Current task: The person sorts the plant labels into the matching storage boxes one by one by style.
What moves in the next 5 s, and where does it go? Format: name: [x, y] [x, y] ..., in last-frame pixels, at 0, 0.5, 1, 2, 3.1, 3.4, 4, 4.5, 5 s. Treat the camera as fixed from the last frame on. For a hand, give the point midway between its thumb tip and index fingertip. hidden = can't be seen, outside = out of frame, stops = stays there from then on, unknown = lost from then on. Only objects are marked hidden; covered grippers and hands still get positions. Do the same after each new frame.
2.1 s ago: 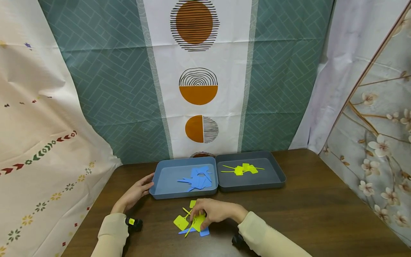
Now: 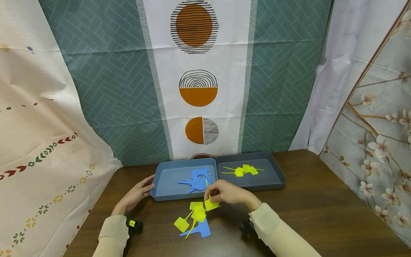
yellow plant label: [211, 204] [227, 183] [244, 170] [259, 158] [263, 175] stops
right hand: [207, 201] [223, 181] [241, 168] [256, 155] [258, 156] [253, 154] [242, 159] [233, 166] [221, 176]

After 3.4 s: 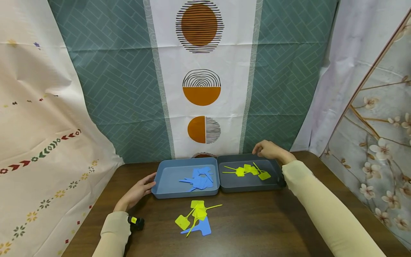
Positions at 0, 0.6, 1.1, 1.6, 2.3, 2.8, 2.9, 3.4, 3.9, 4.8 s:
right hand: [255, 154] [244, 159] [235, 165] [223, 175] [205, 190] [192, 201] [189, 205] [183, 212] [178, 221] [181, 226]

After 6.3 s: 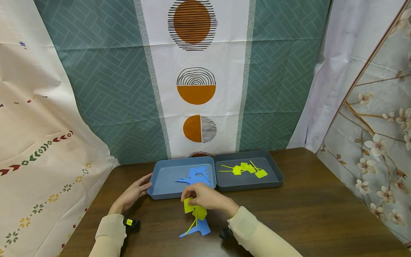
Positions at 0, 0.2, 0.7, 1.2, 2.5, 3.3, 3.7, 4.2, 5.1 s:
yellow plant label: [189, 206] [195, 193] [218, 177] [239, 165] [249, 158] [252, 170] stops
right hand: [183, 204] [190, 193] [215, 174] [236, 163] [246, 153] [240, 155] [233, 157] [224, 163] [204, 190]

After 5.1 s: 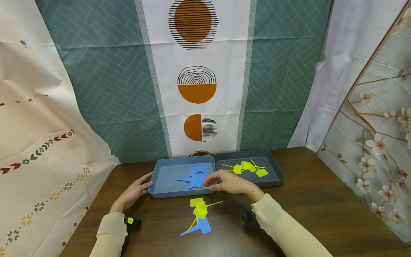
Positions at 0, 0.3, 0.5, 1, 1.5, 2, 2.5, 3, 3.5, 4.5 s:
yellow plant label: [196, 202] [196, 202] [196, 202] [195, 204] [202, 207] [201, 209] [202, 209] [204, 208] [207, 205] [232, 177]
right hand: [204, 189] [200, 199] [197, 203] [194, 211] [197, 214] [196, 213] [197, 214] [201, 215] [202, 210] [227, 176]

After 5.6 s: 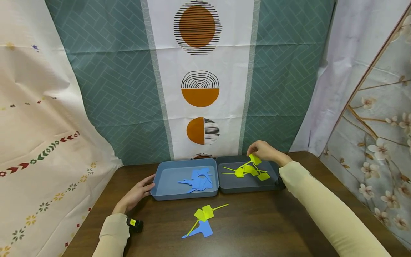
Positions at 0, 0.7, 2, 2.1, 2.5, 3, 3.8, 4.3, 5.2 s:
yellow plant label: [255, 159] [257, 175] stops
right hand: [250, 155] [252, 157] [225, 173] [223, 175] [218, 183] [211, 192] [202, 210] [203, 215] [208, 210]

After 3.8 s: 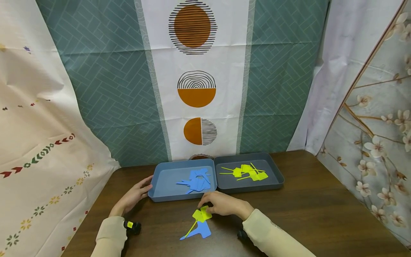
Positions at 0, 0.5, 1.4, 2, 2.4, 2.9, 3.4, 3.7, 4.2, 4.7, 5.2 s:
yellow plant label: [206, 213] [206, 212] [209, 211] [211, 209] [212, 205] [222, 189] [236, 174] [237, 167] [236, 166] [232, 166] [230, 178]
right hand: [200, 211] [201, 216] [205, 211] [205, 207] [207, 203] [217, 187] [232, 171] [234, 162] [231, 161] stops

